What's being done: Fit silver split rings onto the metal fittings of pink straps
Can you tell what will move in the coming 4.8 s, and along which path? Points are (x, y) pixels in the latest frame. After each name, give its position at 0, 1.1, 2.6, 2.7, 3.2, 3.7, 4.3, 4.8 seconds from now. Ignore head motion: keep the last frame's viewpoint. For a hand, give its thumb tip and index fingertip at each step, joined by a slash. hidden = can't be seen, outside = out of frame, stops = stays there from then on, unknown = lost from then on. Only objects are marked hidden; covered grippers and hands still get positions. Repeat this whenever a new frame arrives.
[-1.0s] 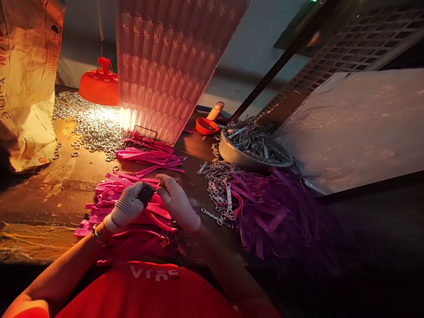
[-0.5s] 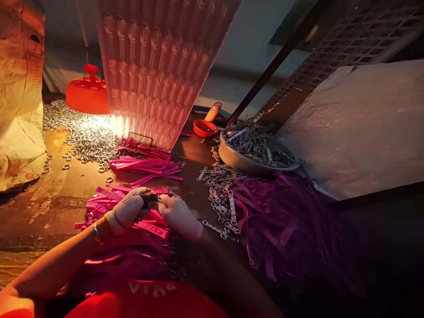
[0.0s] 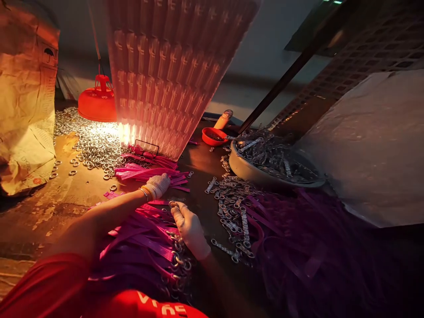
pink strap: hidden hidden hidden hidden hidden (148, 184) (148, 183) (135, 193)
silver ring with metal fitting: (173, 205) (157, 213) hidden hidden hidden hidden hidden hidden
silver ring with metal fitting: hidden hidden (155, 207) (149, 209) (153, 214) (168, 210) (171, 205) (157, 212)
left hand: (170, 182)/(168, 181) (155, 217)/(154, 223) (152, 209)/(156, 207) (153, 213)/(155, 209) (155, 213)/(148, 221) (166, 183)/(167, 185) (170, 180)/(169, 184) (158, 209)/(149, 220)
right hand: (174, 207)/(169, 204) (159, 221)/(160, 208) (155, 215)/(152, 199) (152, 216)/(148, 200) (155, 218)/(151, 214) (169, 210)/(165, 214) (172, 206)/(168, 196) (161, 217)/(157, 211)

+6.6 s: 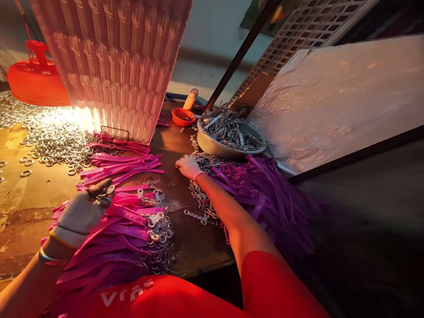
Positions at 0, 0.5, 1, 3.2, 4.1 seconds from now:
pink strap: hidden hidden hidden (130, 175) (85, 158)
left hand: (105, 193)/(110, 182) (126, 197)/(128, 187) (123, 198)/(124, 191) (133, 170)/(133, 172) (53, 150)/(50, 132)
right hand: (178, 167)/(177, 167) (190, 166)/(187, 164) (143, 189)/(137, 184) (140, 194)/(144, 205) (142, 193)/(140, 189)

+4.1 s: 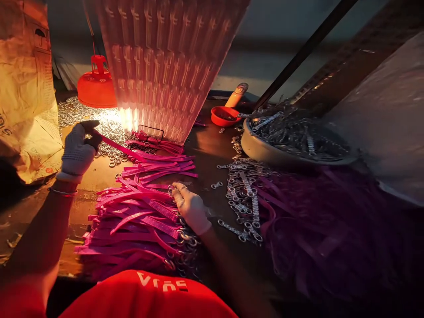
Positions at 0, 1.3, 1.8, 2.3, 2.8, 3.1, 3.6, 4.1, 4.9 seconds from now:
pink strap: (126, 151) (152, 177) (141, 183) hidden hidden hidden hidden hidden hidden
silver ring with metal fitting: (172, 190) hidden (157, 196) hidden hidden hidden hidden hidden hidden
silver ring with metal fitting: hidden hidden hidden hidden (202, 175) (159, 195) (156, 209) (174, 200) (182, 190)
right hand: (174, 190)/(171, 186) (157, 191)/(162, 188) (156, 204)/(164, 200) (219, 167)/(215, 167) (202, 172)/(198, 171) (162, 202)/(156, 187) (158, 210)/(163, 213) (176, 205)/(172, 205) (185, 192)/(179, 186)

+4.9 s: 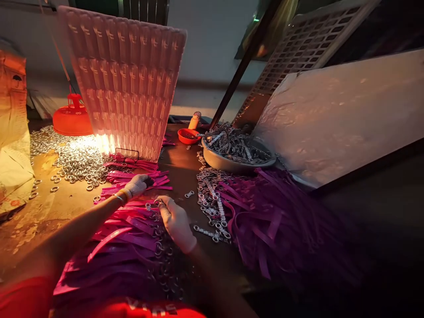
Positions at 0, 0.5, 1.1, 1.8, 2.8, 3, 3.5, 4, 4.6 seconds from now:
pink strap: (136, 185) (108, 238) (133, 200) hidden hidden hidden hidden hidden hidden
pink strap: hidden hidden hidden hidden hidden hidden (122, 195) (125, 197) (134, 200)
silver ring with metal fitting: (158, 203) (144, 208) (144, 217) hidden hidden hidden hidden hidden hidden
silver ring with metal fitting: hidden hidden hidden hidden (122, 223) (128, 218) (127, 221) (135, 208) (141, 212)
left hand: (154, 184)/(154, 187) (139, 216)/(136, 220) (138, 224)/(141, 228) (116, 202)/(126, 210) (119, 222)/(117, 212) (118, 216)/(122, 209) (104, 199)/(105, 198) (116, 193)/(117, 191) (142, 222)/(138, 229)
right hand: (160, 205)/(155, 200) (148, 211)/(145, 206) (144, 222)/(149, 217) (188, 199)/(184, 194) (124, 225)/(128, 227) (127, 221)/(129, 224) (127, 224)/(127, 226) (137, 213)/(132, 206) (147, 215)/(144, 211)

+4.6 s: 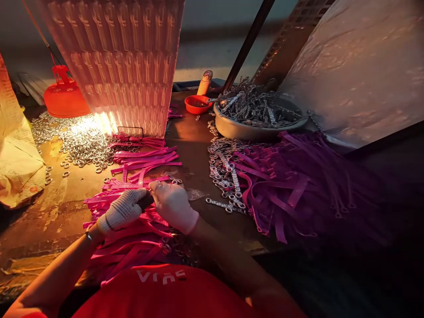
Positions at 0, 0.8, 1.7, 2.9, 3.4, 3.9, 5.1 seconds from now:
pink strap: (140, 179) (141, 191) hidden hidden hidden hidden hidden
silver ring with metal fitting: (149, 190) (169, 205) hidden hidden hidden hidden hidden
silver ring with metal fitting: hidden hidden (147, 191) (147, 195) (142, 199) (146, 199) (149, 188)
left hand: (151, 200)/(148, 206) (116, 191)/(118, 185) (138, 192)/(133, 176) (141, 208)/(138, 193) (141, 194)/(142, 188) unknown
right hand: (155, 192)/(152, 189) (168, 201)/(174, 201) (149, 197)/(147, 182) (146, 201)/(142, 190) (143, 202)/(149, 205) (147, 202)/(150, 203) (154, 192)/(151, 185)

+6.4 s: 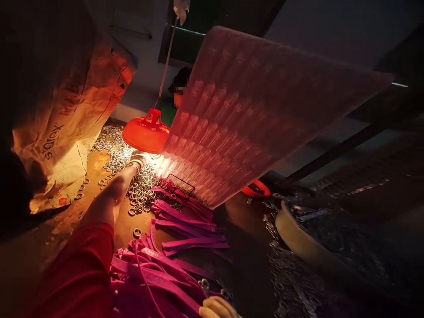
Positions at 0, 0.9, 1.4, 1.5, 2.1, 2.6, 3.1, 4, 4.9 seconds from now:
silver ring with metal fitting: hidden hidden hidden hidden outside (217, 309) (195, 308) (230, 286) (252, 269)
handful of silver split rings: hidden hidden hidden hidden (187, 298) outside outside (186, 295) hidden

